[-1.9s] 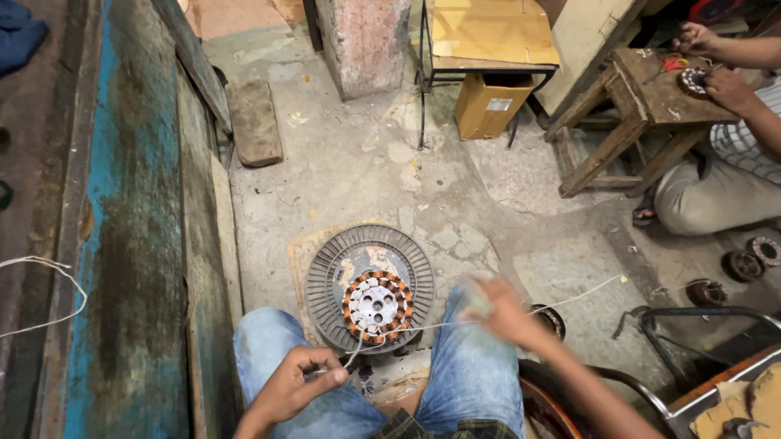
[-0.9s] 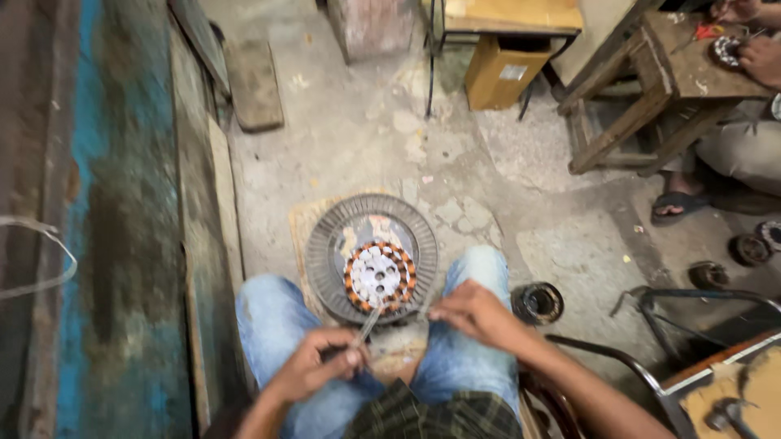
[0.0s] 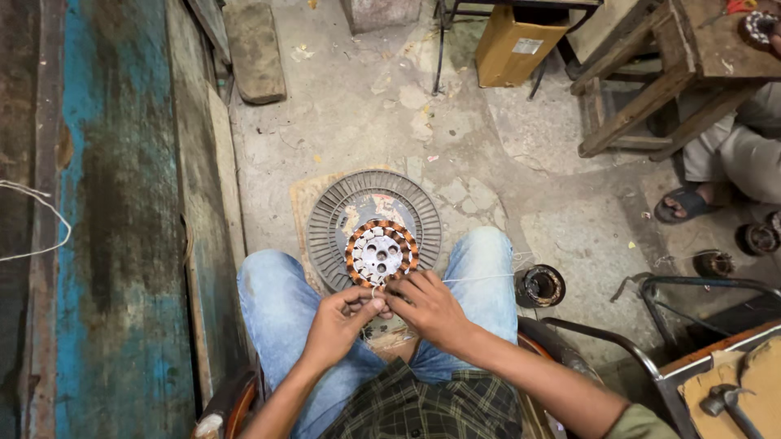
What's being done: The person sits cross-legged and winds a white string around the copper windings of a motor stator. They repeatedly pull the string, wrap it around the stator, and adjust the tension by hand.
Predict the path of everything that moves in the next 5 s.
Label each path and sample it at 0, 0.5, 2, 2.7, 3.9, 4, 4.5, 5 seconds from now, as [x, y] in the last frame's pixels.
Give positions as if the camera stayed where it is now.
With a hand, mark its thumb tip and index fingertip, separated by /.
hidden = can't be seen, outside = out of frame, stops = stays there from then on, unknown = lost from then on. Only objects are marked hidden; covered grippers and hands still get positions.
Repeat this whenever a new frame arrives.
white string: [449, 280] [473, 277] [434, 280] [398, 300] [409, 298] [408, 295] [388, 285] [373, 298]
left hand: [380, 303]/[387, 299] [376, 296]/[374, 273] [387, 300]/[377, 272] [388, 301]/[383, 273] [372, 316]/[375, 316] [369, 315]/[372, 309] [302, 290]/[313, 297] [383, 356]/[383, 325]
right hand: [399, 311]/[387, 294] [396, 287]/[394, 278] [506, 293]/[493, 293] [402, 325]/[409, 323] [450, 284]/[452, 293] [449, 283]/[449, 291] [471, 271]/[468, 269] [393, 352]/[396, 347]

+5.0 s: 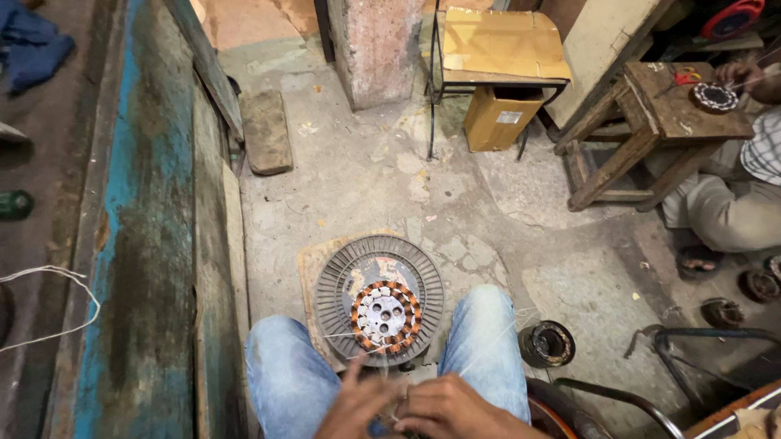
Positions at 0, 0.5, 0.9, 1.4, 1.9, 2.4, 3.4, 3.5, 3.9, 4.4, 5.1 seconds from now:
white string: [381, 362] [368, 355] [338, 325] [373, 351] [310, 346] [299, 332] [305, 330] [299, 329] [336, 334] [307, 330] [307, 340]
left hand: [394, 425]/[392, 391] [310, 366]/[279, 339] [222, 349]/[232, 344] [305, 357]/[323, 360] [379, 404]/[387, 399] [400, 412]/[402, 377] [276, 349]/[237, 331] [359, 382]/[338, 341] [224, 344]/[235, 343] [345, 381]/[357, 375] [245, 359]/[260, 364]
right hand: [404, 419]/[406, 414] [430, 359]/[427, 356] [478, 308]/[476, 302] [448, 342]/[448, 338] [416, 388]/[415, 380] [416, 401]/[411, 395] [450, 334]/[448, 329] [418, 384]/[416, 379] [457, 334]/[456, 328] [434, 368]/[431, 365] [501, 290]/[498, 280]

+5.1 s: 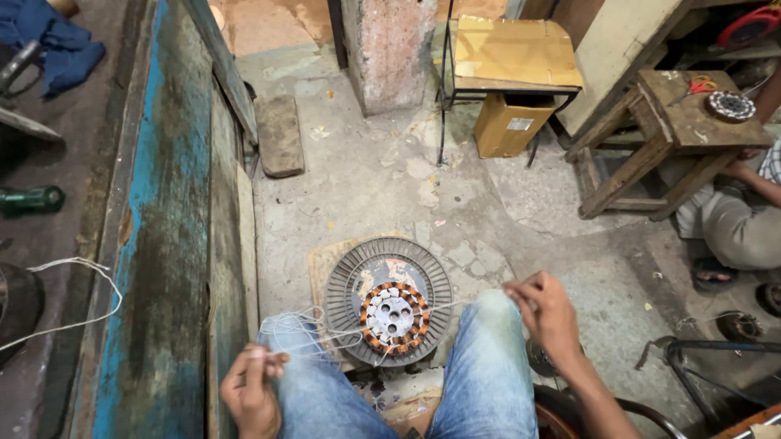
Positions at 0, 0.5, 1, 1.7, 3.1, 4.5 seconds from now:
left hand: [259, 354]/[273, 360] [391, 438]/[393, 427] [402, 407]/[401, 387] [385, 378]/[380, 375] [392, 374]/[388, 370] [387, 379]/[384, 372]
right hand: [512, 294]/[509, 285] [565, 270]/[559, 262] [411, 407]/[409, 401] [422, 378]/[418, 363] [422, 371]/[420, 363] [408, 317]/[410, 312]

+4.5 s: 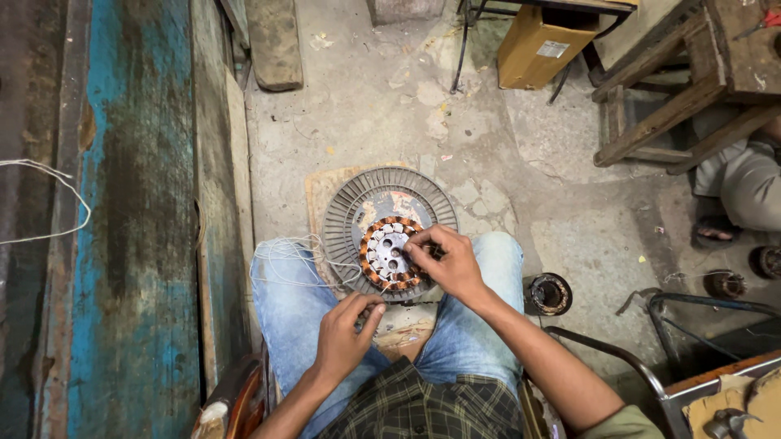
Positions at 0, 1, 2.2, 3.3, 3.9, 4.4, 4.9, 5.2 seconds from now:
left hand: [381, 309]/[379, 301] [383, 312]/[381, 306] [394, 329]/[397, 318] [396, 319]/[385, 322] [391, 315]/[387, 323] [397, 323]/[393, 322] stops
right hand: [409, 249]/[412, 244] [417, 244]/[420, 242] [405, 321]/[410, 312] [420, 311]/[426, 304] [417, 325]/[420, 320] [440, 275]/[442, 273] [423, 266]/[426, 262] [423, 266]/[427, 263]

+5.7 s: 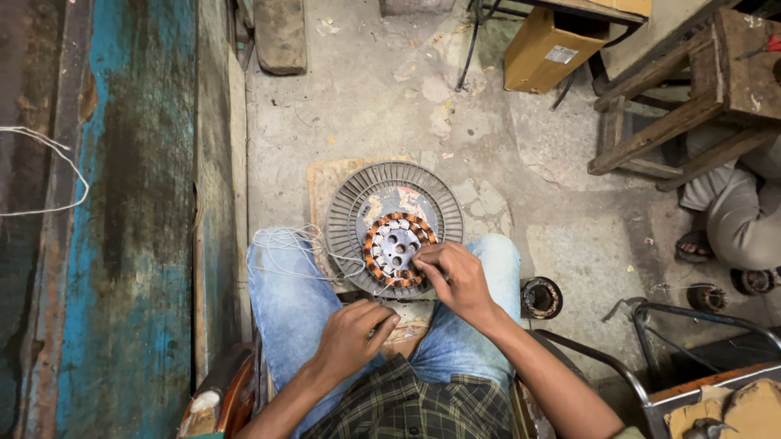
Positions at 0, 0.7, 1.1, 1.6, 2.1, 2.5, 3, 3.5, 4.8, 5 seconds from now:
white string: [310, 250] [310, 253] [312, 255] [311, 257] [312, 256] [313, 252] [311, 253] [344, 264] [445, 272] [418, 273]
left hand: [395, 322]/[388, 320] [396, 323]/[391, 319] [392, 314]/[387, 309] [392, 317]/[387, 312] [392, 317]/[388, 310] [393, 314]/[390, 298] [391, 302]/[393, 290] [398, 401]/[402, 401] [372, 305]/[380, 311] [386, 320]/[390, 325]
right hand: [419, 267]/[422, 262] [412, 254]/[414, 250] [406, 254]/[411, 249] [410, 249]/[412, 245] [413, 243]/[419, 239] [409, 259]/[412, 254] [409, 283]/[409, 266] [427, 369]/[413, 333] [705, 250]/[723, 244] [482, 287]/[492, 252]

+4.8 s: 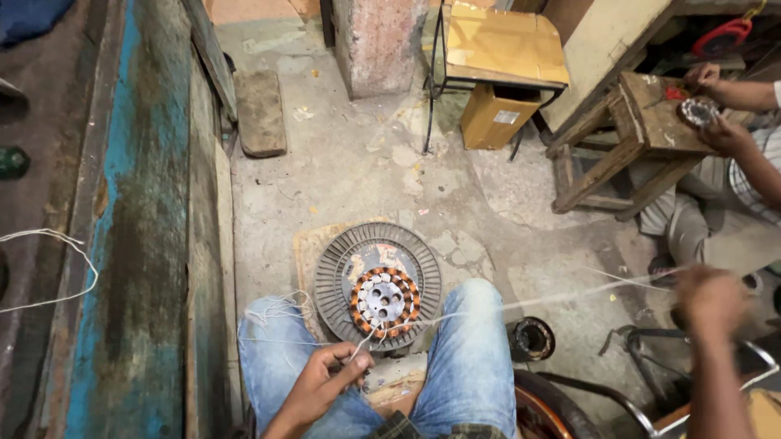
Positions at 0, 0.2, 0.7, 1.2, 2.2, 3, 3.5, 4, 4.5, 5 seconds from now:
white string: [433, 320] [409, 325] [455, 323] [436, 320] [438, 325] [411, 330] [426, 328] [375, 342] [409, 322] [380, 285]
left hand: [366, 361]/[375, 367] [380, 374]/[386, 379] [379, 373]/[382, 380] [389, 380]/[391, 385] [389, 387]/[395, 386] [393, 393]/[401, 395] [380, 373]/[394, 374] [368, 352]/[386, 351] [391, 351]/[386, 321] [394, 351]/[387, 325]
right hand: [664, 264]/[678, 256] [474, 330]/[477, 294] [670, 266]/[684, 268] [570, 304]/[568, 298] [545, 304]/[554, 269] [460, 360]/[470, 326] [576, 261]/[572, 258] [412, 355]/[399, 339] [413, 343]/[411, 337] [386, 309]/[393, 302]

